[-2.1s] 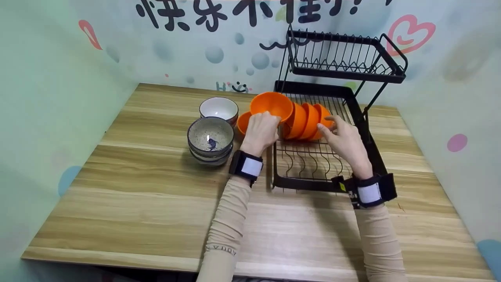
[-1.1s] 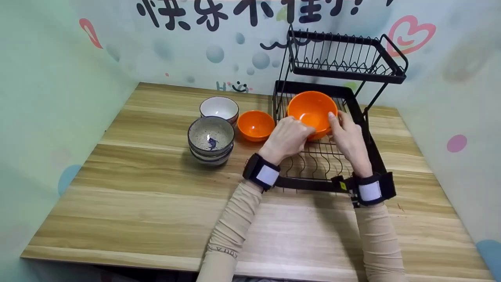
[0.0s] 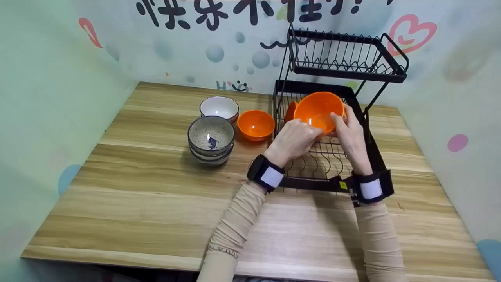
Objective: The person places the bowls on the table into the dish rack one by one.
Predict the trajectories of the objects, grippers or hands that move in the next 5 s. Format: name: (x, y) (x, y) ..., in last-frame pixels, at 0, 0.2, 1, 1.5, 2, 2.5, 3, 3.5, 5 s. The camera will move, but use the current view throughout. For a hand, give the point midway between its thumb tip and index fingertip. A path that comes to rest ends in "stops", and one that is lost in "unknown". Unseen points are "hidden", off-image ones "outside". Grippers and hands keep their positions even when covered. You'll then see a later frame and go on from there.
orange plastic bowl: (319, 113) (321, 113) (329, 114) (340, 114) (350, 109) (347, 113) (336, 118) (332, 121) (331, 121)
left hand: (318, 131) (318, 130) (281, 132) stops
right hand: (333, 101) (334, 100) (341, 100) (351, 100) (361, 92) (350, 93) (336, 100) stops

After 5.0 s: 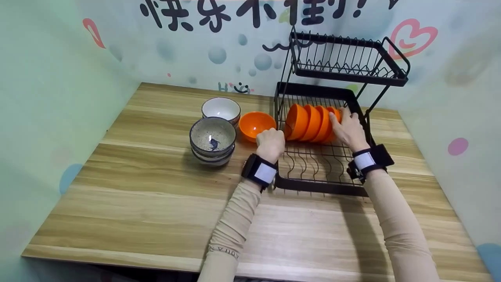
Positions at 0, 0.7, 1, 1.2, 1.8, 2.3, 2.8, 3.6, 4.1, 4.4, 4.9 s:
orange plastic bowl: (257, 127) (257, 127) (257, 127) (257, 127) (257, 127) (257, 127) (257, 124) (258, 124) (259, 122) (262, 115) (278, 107)
left hand: (278, 136) (278, 135) (278, 135) (278, 134) (277, 135) (276, 123) (266, 128) (263, 130) (264, 126) (266, 121) (276, 119)
right hand: (334, 104) (334, 108) (332, 111) (331, 113) (330, 116) (332, 117) (329, 119) (327, 120) (327, 120) (327, 120) (332, 116)

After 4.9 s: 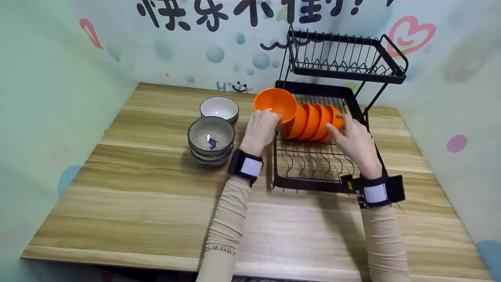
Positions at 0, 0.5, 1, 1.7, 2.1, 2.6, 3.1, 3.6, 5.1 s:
orange plastic bowl: (276, 106) (300, 110) (316, 113) (321, 114) (323, 113) (323, 113) (324, 113) (329, 114) (364, 114)
left hand: (274, 118) (293, 123) (307, 129) (311, 131) (312, 131) (313, 129) (308, 126) (285, 129) (275, 136)
right hand: (330, 114) (335, 108) (339, 103) (336, 100) (337, 97) (335, 97) (335, 97) (341, 98) (370, 93)

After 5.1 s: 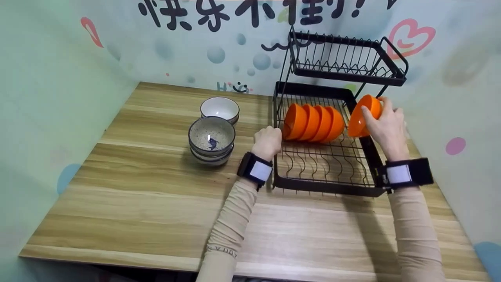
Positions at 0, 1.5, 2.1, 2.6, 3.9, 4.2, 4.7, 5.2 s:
orange plastic bowl: (364, 116) (347, 124) stops
right hand: (371, 95) (347, 105) (345, 105) (345, 105) (347, 105) (347, 106) (345, 106) (338, 109)

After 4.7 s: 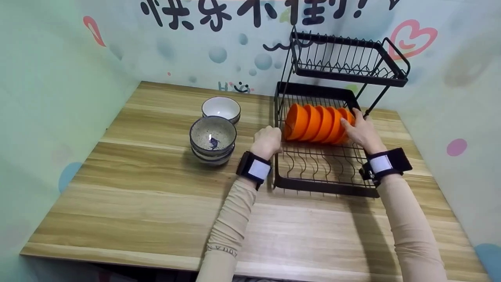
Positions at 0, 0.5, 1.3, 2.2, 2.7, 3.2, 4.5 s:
grey speckled ceramic bowl: (213, 135) (213, 135) (213, 135) (213, 135) (210, 135) (209, 134) (287, 115)
left hand: (277, 139) (277, 139) (275, 136) (240, 126) (236, 124) (233, 125) (291, 131)
right hand: (346, 106) (339, 110) (321, 127) (319, 134) (317, 136) (316, 138) (324, 118)

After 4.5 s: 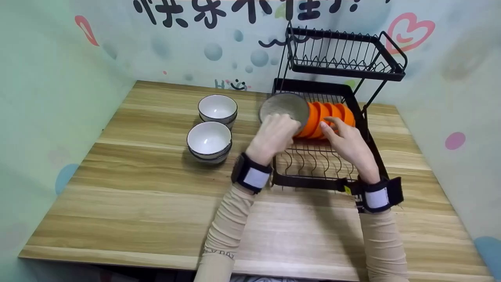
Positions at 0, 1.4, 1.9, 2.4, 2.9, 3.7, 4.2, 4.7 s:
grey speckled ceramic bowl: (284, 112) (312, 126) (314, 134) (313, 145) (309, 151) (299, 153) stops
left hand: (288, 128) (315, 144) (300, 146) (279, 139) stops
right hand: (321, 114) (325, 109) (323, 113) (318, 119) (312, 127) (303, 128) (302, 129) (299, 130)

